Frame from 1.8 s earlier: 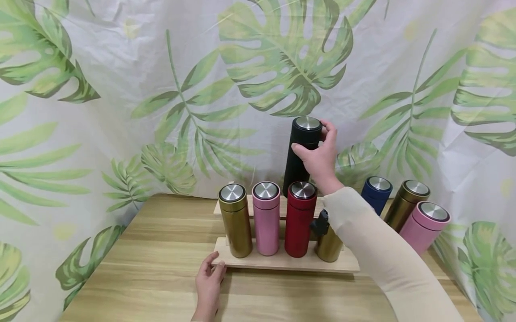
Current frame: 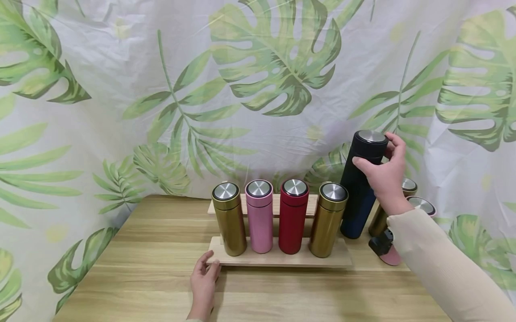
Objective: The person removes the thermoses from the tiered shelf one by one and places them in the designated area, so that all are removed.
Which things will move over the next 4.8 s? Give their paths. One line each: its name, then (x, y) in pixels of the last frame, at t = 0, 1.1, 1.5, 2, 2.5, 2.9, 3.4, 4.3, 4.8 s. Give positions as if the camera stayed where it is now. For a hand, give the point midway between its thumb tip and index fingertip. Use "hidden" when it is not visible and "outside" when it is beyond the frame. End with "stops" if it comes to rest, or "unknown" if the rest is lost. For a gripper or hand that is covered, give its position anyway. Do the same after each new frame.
black thermos: (360, 174) (380, 210) (376, 222) (371, 230) stops
left hand: (207, 253) (207, 253) (207, 254) (207, 254) (207, 253) (199, 234) (212, 191) (221, 191) (217, 191)
right hand: (360, 145) (381, 183) (376, 196) (370, 207) (369, 208) (369, 221) (345, 252) (334, 251) (332, 251)

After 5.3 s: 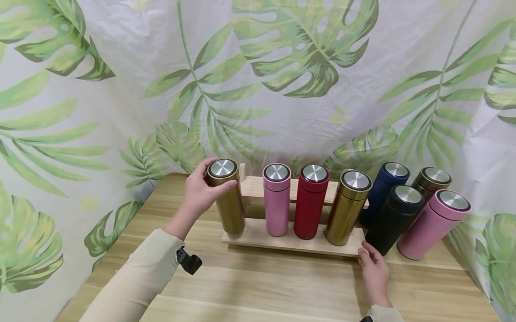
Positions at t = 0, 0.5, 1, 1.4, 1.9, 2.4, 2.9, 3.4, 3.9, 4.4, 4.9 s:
gold thermos: (228, 198) (212, 192) (206, 187) (207, 186) (207, 188) (209, 189) (211, 186) stops
left hand: (219, 170) (201, 165) (191, 164) (190, 165) (190, 169) (193, 170) (195, 163) (195, 160) (203, 150) (229, 158) (253, 172)

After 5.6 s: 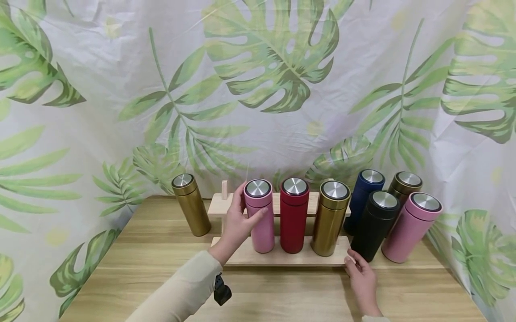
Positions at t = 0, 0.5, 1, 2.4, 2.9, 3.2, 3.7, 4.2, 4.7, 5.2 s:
pink thermos: (260, 216) (260, 217) (259, 218) (214, 217) (192, 219) (180, 221) (167, 222) (168, 219) (165, 217) (163, 216)
left hand: (248, 195) (251, 202) (250, 203) (203, 205) (179, 206) (167, 208) (154, 209) (154, 206) (153, 202) (151, 202)

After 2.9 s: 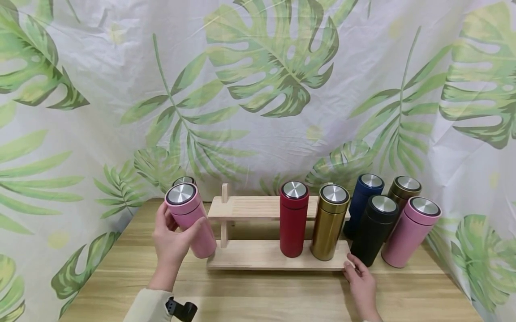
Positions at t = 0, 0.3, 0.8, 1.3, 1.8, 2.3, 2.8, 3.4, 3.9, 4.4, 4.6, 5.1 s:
pink thermos: (193, 221) (180, 223) (167, 224) (168, 221) (166, 219) stops
left hand: (180, 208) (167, 210) (155, 211) (154, 208) (154, 204) (152, 204) (150, 202) (149, 185) (201, 194) (247, 197) (263, 199) (280, 206)

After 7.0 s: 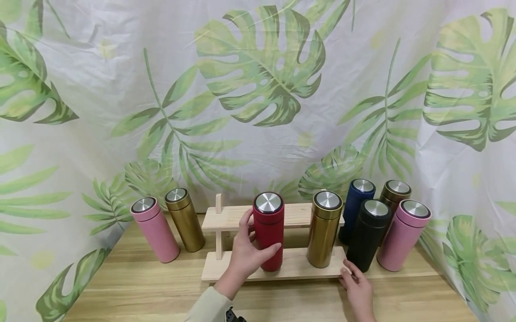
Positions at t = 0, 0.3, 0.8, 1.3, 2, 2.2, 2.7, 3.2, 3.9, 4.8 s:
red thermos: (269, 233) (258, 234) (231, 237) (204, 238) (170, 243) (167, 244) (169, 249) (175, 248) stops
left hand: (257, 225) (246, 227) (219, 231) (191, 234) (157, 239) (155, 240) (158, 242) (163, 240) (165, 239) (200, 227)

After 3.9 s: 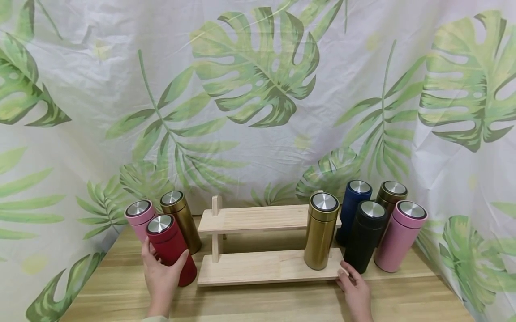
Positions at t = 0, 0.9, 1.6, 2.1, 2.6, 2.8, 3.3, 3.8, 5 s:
gold thermos: (320, 232) (320, 232) (320, 232) (320, 232) (321, 231) (321, 230) (320, 232) (317, 236) (282, 249)
left hand: (160, 242) (195, 230) (271, 227) (303, 225) (310, 212) (312, 212) (313, 212) (309, 218) (272, 232)

